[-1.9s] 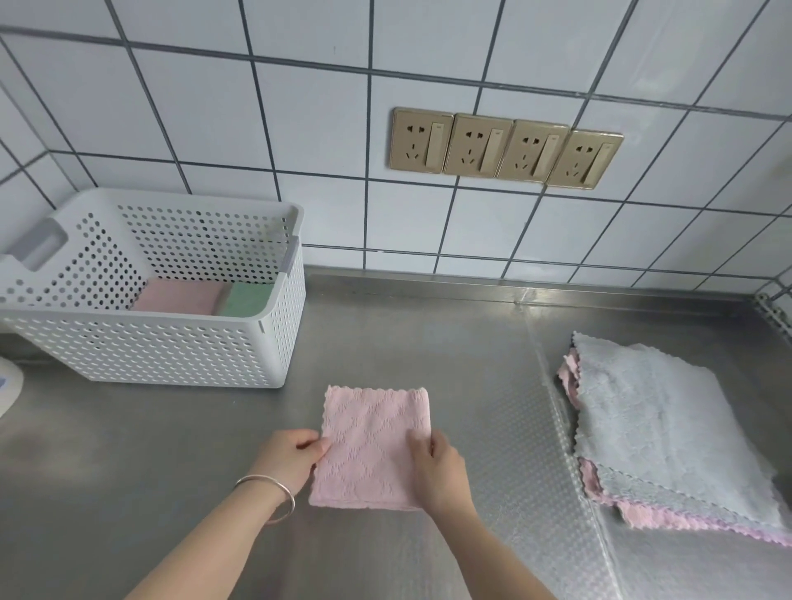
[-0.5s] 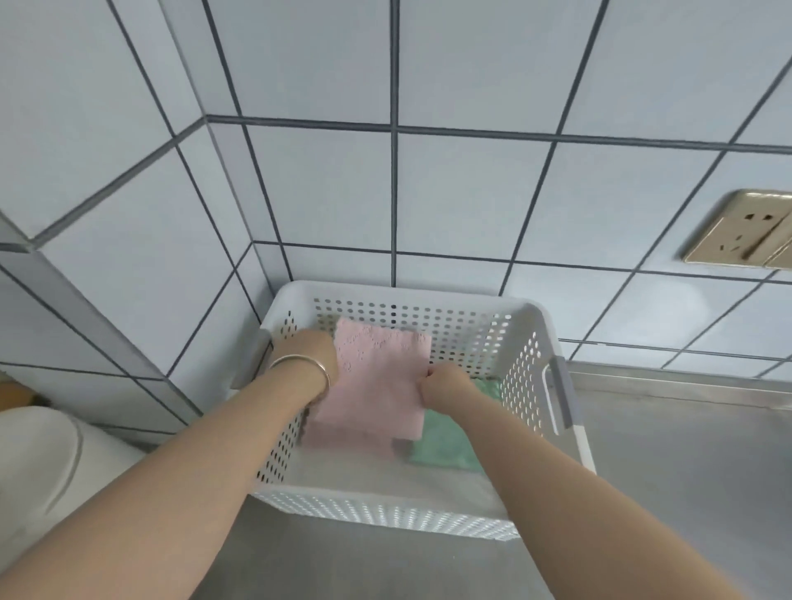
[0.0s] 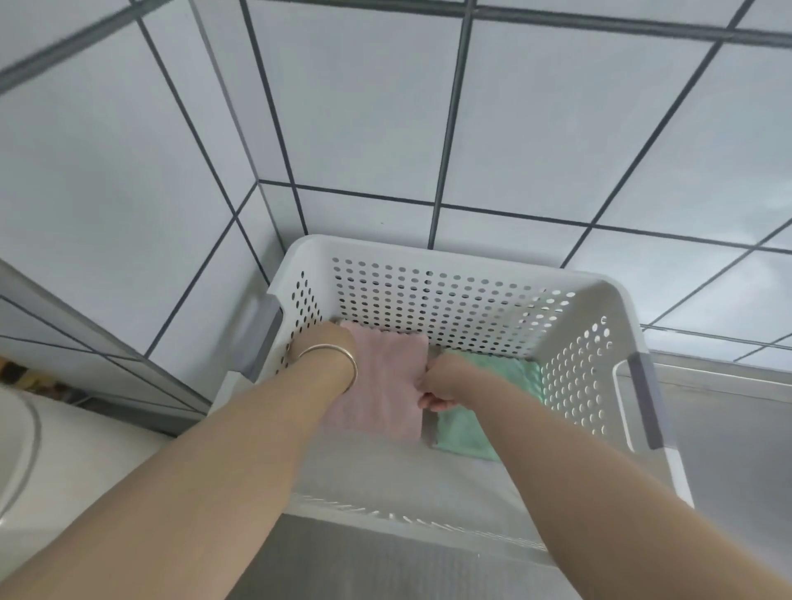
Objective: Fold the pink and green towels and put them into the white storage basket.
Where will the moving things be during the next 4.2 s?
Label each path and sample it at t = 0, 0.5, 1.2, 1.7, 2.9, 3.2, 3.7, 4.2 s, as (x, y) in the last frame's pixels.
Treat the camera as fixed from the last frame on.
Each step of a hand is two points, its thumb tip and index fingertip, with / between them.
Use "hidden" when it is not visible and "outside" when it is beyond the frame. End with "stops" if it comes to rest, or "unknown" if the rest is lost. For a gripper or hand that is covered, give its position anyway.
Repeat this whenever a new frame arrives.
folded pink towel: (375, 381) (375, 380) (401, 394) stops
left hand: (329, 334)/(316, 335) (328, 344)/(323, 342) (449, 311)/(448, 301) outside outside outside outside unknown
right hand: (422, 384)/(419, 388) (416, 383)/(416, 388) (477, 319)/(498, 341) outside outside outside outside outside

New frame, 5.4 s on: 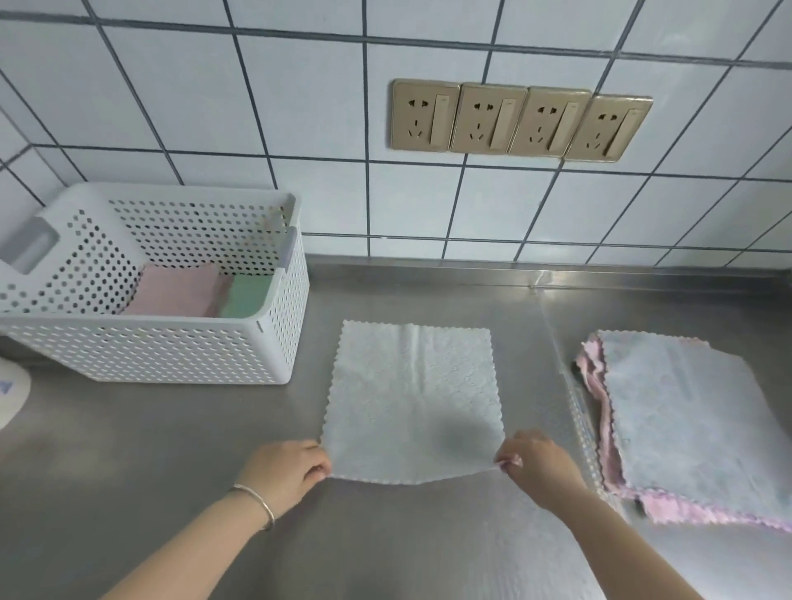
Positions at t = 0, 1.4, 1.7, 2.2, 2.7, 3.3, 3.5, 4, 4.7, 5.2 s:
purple and gray towel: (413, 400) (413, 407) (413, 407) (413, 407) (413, 407) (415, 397) (412, 398) (416, 488) (422, 464) (417, 460)
left hand: (308, 520)/(314, 496) (350, 353)/(341, 346) (396, 423)/(383, 395) (379, 435)/(357, 395) (346, 493)/(346, 487) (343, 480)/(345, 476) (326, 462)/(341, 455) (319, 543)/(294, 547) (350, 421)/(345, 422) (342, 417)/(338, 430)
right hand: (501, 456)/(489, 458) (486, 373)/(489, 365) (416, 436)/(420, 409) (468, 460)/(485, 434) (472, 497)/(464, 485) (491, 482)/(476, 480) (503, 486)/(482, 476) (513, 550)/(526, 563) (497, 440)/(494, 440) (495, 432)/(507, 449)

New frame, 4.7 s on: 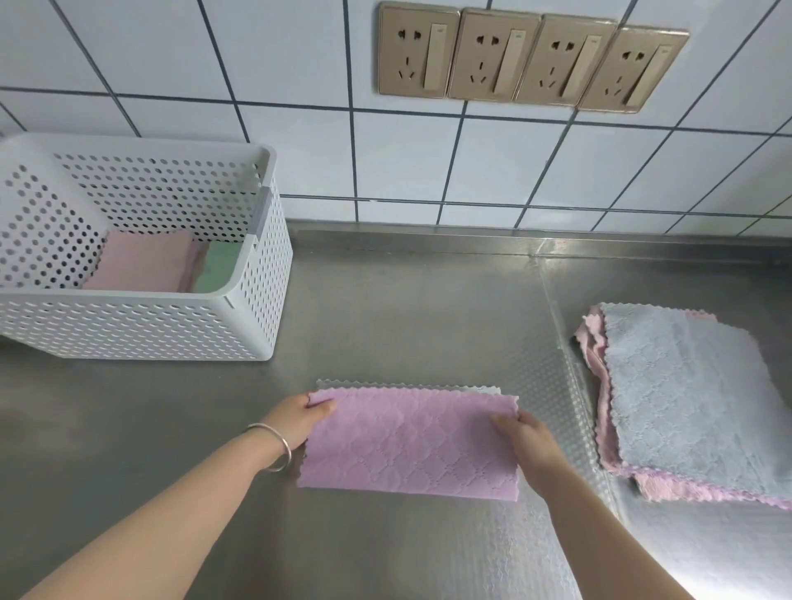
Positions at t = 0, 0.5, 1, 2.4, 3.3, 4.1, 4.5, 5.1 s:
left hand: (334, 399)/(331, 400) (327, 394)/(324, 407) (326, 386)/(313, 399) (329, 384)/(317, 399) (346, 428)/(345, 399) (366, 438)/(346, 410) (420, 445)/(413, 406) (439, 440)/(424, 384)
right hand: (490, 418)/(486, 417) (488, 409)/(500, 427) (486, 404)/(494, 422) (500, 412)/(498, 415) (477, 438)/(478, 410) (464, 446)/(474, 410) (504, 439)/(519, 419) (485, 453)/(486, 439)

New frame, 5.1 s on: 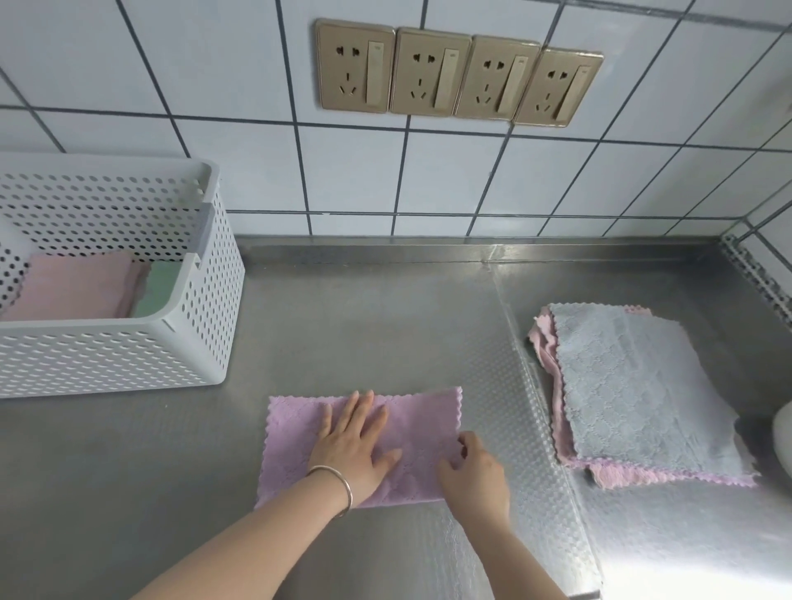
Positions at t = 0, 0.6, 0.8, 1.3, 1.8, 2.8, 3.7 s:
purple and gray towel: (365, 448) (338, 441) (320, 447) (315, 448) (315, 449) (327, 450) (319, 455)
left hand: (402, 451)/(386, 395) (309, 416)/(309, 434) (278, 426)/(282, 444) (267, 430)/(267, 426) (274, 429)/(269, 434) (323, 457)/(312, 415) (270, 462)/(267, 475)
right hand: (449, 459)/(449, 445) (354, 494)/(340, 441) (351, 523)/(339, 444) (355, 497)/(337, 427) (352, 499)/(339, 445) (336, 452)/(350, 409) (362, 458)/(360, 452)

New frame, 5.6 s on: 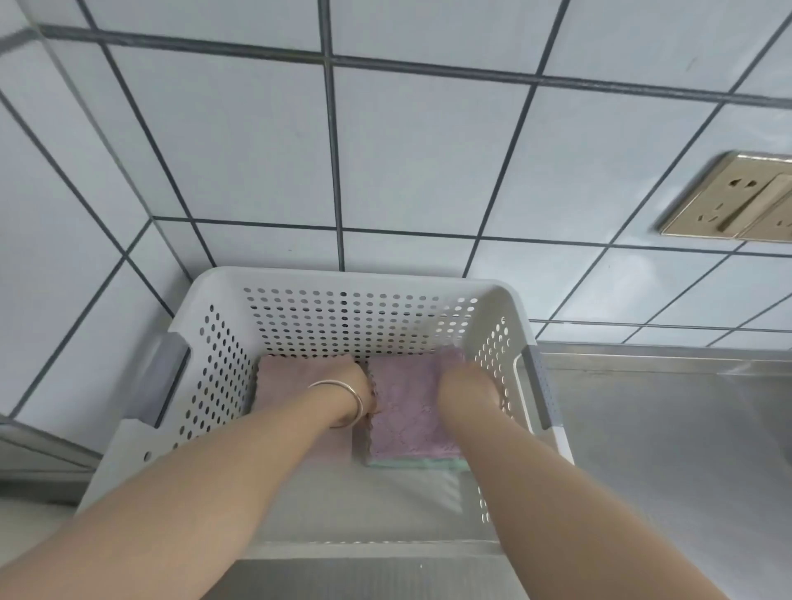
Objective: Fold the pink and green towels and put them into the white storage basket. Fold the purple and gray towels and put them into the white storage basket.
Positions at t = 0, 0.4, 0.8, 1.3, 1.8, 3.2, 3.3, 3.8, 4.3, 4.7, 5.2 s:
purple and gray towel: (415, 406) (414, 412) (419, 408) (419, 407) (503, 463) stops
purple and gray towel: outside outside outside outside outside outside outside outside outside outside (724, 596)
left hand: (377, 400)/(360, 400) (380, 411)/(360, 413) (431, 460)/(428, 380) (423, 446)/(430, 391) (613, 423)/(621, 407) outside outside outside outside outside outside
right hand: (459, 385)/(459, 372) (459, 390)/(470, 371) (416, 408)/(445, 381) (416, 401)/(438, 380) (659, 405)/(655, 435) outside outside outside outside outside outside

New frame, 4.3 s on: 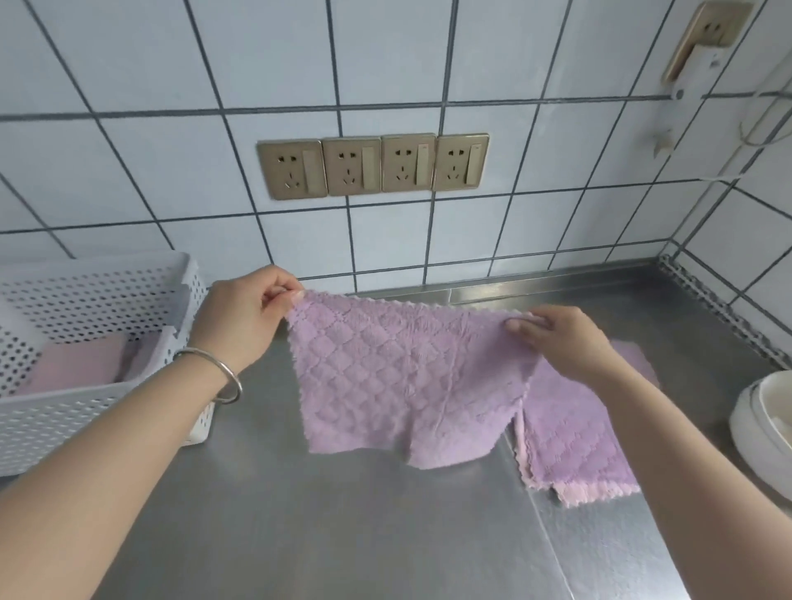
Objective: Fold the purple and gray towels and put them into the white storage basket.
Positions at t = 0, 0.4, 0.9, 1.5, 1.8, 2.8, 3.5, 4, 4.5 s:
purple and gray towel: (408, 374) (323, 323) (343, 432) (350, 448) (356, 451) (354, 443) stops
left hand: (298, 292)/(301, 293) (205, 289)/(208, 292) (258, 497)/(262, 504) (270, 389)/(273, 398) (281, 377)/(282, 390) (320, 399)/(302, 372) (315, 482)/(307, 453) (326, 529)/(315, 493) (277, 570)/(313, 506)
right hand: (503, 322)/(521, 342) (456, 287)/(454, 296) (434, 480)/(427, 485) (431, 391)/(426, 396) (430, 377)/(429, 390) (379, 388)/(391, 362) (382, 471)/(396, 442) (401, 514)/(412, 477) (421, 519)/(399, 508)

